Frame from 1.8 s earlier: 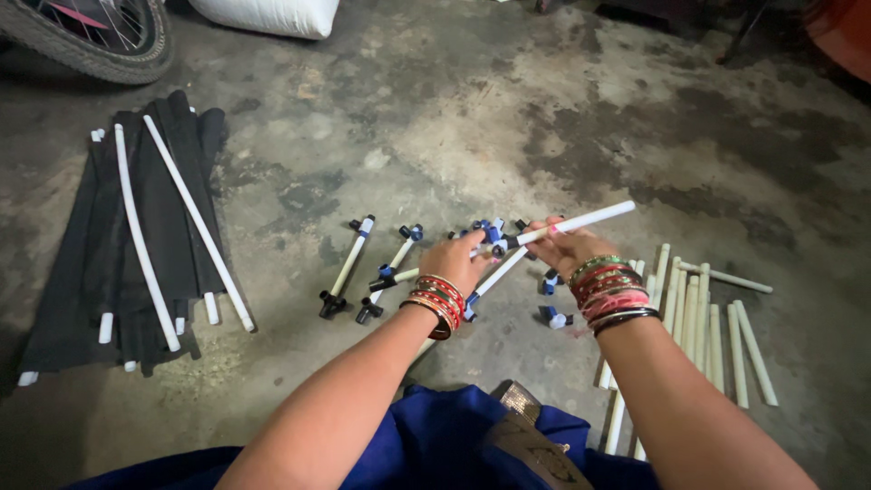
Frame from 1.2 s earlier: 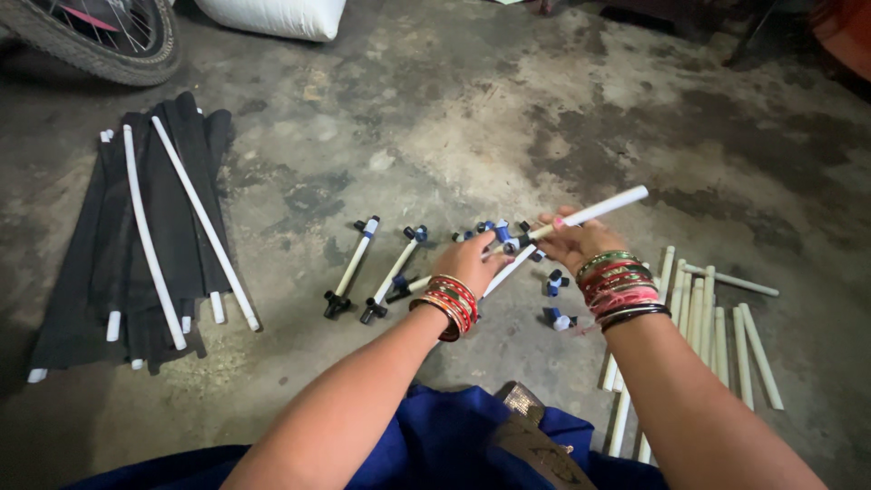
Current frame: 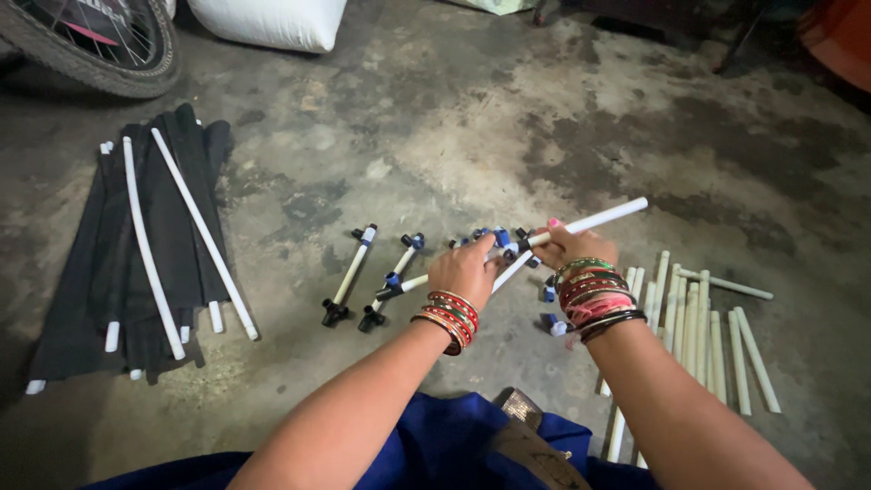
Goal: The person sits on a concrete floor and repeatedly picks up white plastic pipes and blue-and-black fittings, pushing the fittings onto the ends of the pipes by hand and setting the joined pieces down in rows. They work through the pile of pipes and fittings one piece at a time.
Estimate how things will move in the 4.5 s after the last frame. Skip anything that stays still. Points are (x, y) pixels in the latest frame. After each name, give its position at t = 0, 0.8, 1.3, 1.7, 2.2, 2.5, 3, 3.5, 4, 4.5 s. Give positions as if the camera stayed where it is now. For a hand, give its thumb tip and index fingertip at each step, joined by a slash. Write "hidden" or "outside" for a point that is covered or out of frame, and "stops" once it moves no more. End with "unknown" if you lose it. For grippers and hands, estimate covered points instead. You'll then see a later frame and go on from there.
white plastic pipe: (588, 222) (581, 226) (439, 236) stops
short pipe with blue-and-black fittings: (446, 272) (441, 279) (393, 299) (382, 290) (395, 308) stops
short pipe with blue-and-black fittings: (395, 276) (395, 276) (395, 276) (395, 276) (379, 255) (386, 263) (408, 249) (416, 249) (442, 254) (469, 268)
white plastic pipe: hidden hidden hidden hidden (643, 308) (643, 308) (643, 308) (643, 308) (610, 297) (634, 244)
long white plastic pipe: (621, 415) (621, 415) (621, 415) (621, 415) (621, 415) (632, 381) (590, 358) stops
long cream plastic pipe: (659, 298) (659, 298) (659, 298) (659, 298) (659, 298) (659, 298) (659, 298) (653, 292) (644, 283) (644, 283)
left hand: (495, 259)/(492, 241) (492, 263)/(486, 243) (400, 288)/(401, 276) (383, 279)/(389, 273) (385, 282)/(391, 277) (381, 289)/(378, 285) (392, 278)/(396, 253) (401, 273)/(403, 249) (431, 270)/(435, 242) (458, 275)/(468, 269)
right hand: (552, 221)/(547, 227) (525, 236)/(524, 241) (539, 264)/(537, 268) (559, 284)/(556, 279) (621, 357)/(624, 350) (639, 373)/(643, 369) (665, 393)/(661, 383) (636, 343)/(635, 344) (603, 340)/(619, 347) (590, 266)/(589, 263)

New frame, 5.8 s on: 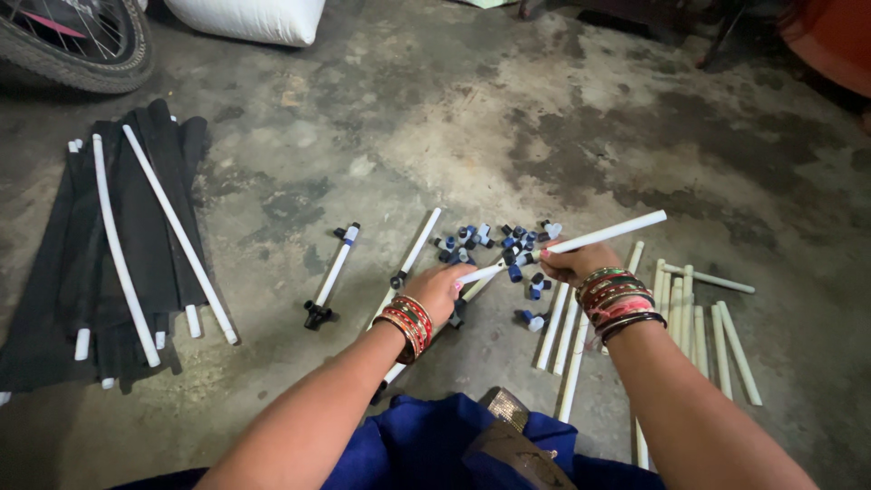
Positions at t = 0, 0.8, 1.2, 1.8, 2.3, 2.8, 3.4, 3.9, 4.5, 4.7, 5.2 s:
white plastic pipe: (422, 240) (422, 240) (422, 240) (422, 240) (422, 240) (422, 240) (489, 227) (550, 241) (552, 235) (553, 224) (539, 226)
short pipe with blue-and-black fittings: (380, 312) (380, 312) (380, 312) (380, 312) (380, 312) (380, 312) (402, 288) (435, 295) (431, 297) (433, 304) (430, 285)
short pipe with blue-and-black fittings: (465, 280) (468, 279) (440, 291) (417, 287) (421, 280) (349, 296) (378, 289) (414, 286) stops
white plastic pipe: (604, 234) (595, 234) (562, 244) (559, 243) (561, 239) (585, 256) (542, 244) (560, 242) (561, 236) (561, 230) (548, 239)
left hand: (457, 283)/(471, 272) (465, 283)/(475, 272) (475, 290)/(494, 259) (489, 271)/(484, 269) (488, 261)/(488, 262) (408, 285)/(388, 264) (422, 290)/(417, 280) (460, 294)/(459, 283) (456, 288)/(461, 285) (470, 289)/(474, 273) (459, 283)/(459, 274)
right hand: (544, 253)/(543, 251) (547, 249)/(548, 251) (519, 262)/(513, 257) (530, 249)/(528, 245) (537, 240)/(534, 239) (567, 255)/(574, 250) (521, 253)/(515, 262) (532, 243)/(526, 254) (536, 239)/(532, 252) (535, 233)/(529, 245) (534, 238)/(523, 258)

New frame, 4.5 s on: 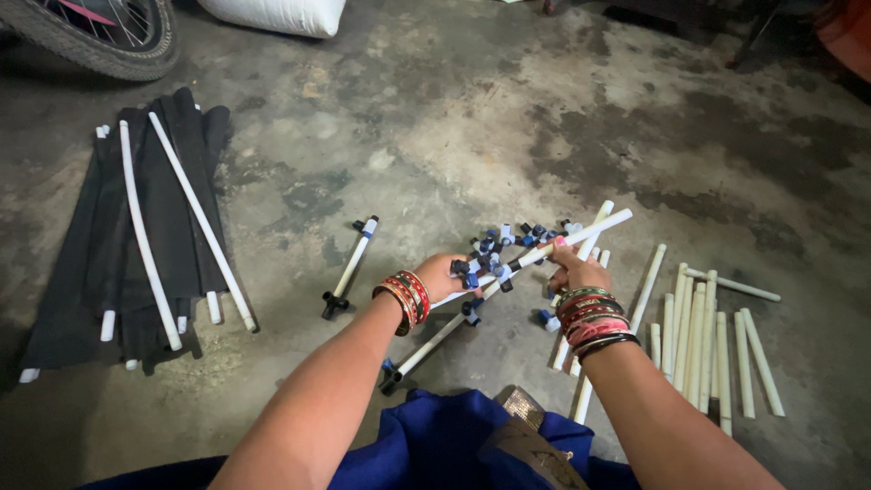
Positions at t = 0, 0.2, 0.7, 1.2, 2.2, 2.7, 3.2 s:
white plastic pipe: (577, 237) (578, 225) (563, 227) (443, 224) (461, 231) stops
short pipe with blue-and-black fittings: (452, 298) (455, 306) (451, 284) (389, 291) (406, 300) (392, 303) (392, 303)
short pipe with blue-and-black fittings: (435, 286) (441, 288) (434, 282) (374, 291) (383, 297) (367, 291) (367, 291)
short pipe with blue-and-black fittings: (352, 265) (352, 265) (352, 265) (352, 265) (352, 265) (349, 263) (441, 269)
white plastic pipe: (589, 240) (589, 233) (575, 241) (589, 272) (581, 274) (579, 265) (603, 241)
left hand: (474, 287)/(478, 283) (489, 289)/(494, 272) (476, 281)/(477, 272) (400, 281)/(394, 278) (417, 283)/(420, 255) (354, 274)/(351, 272) (456, 273)/(455, 251)
right hand: (558, 239)/(553, 252) (558, 233)/(550, 245) (556, 238)/(544, 258) (570, 267)/(563, 270) (560, 271)/(553, 273) (578, 255)/(555, 257) (586, 232)/(576, 228)

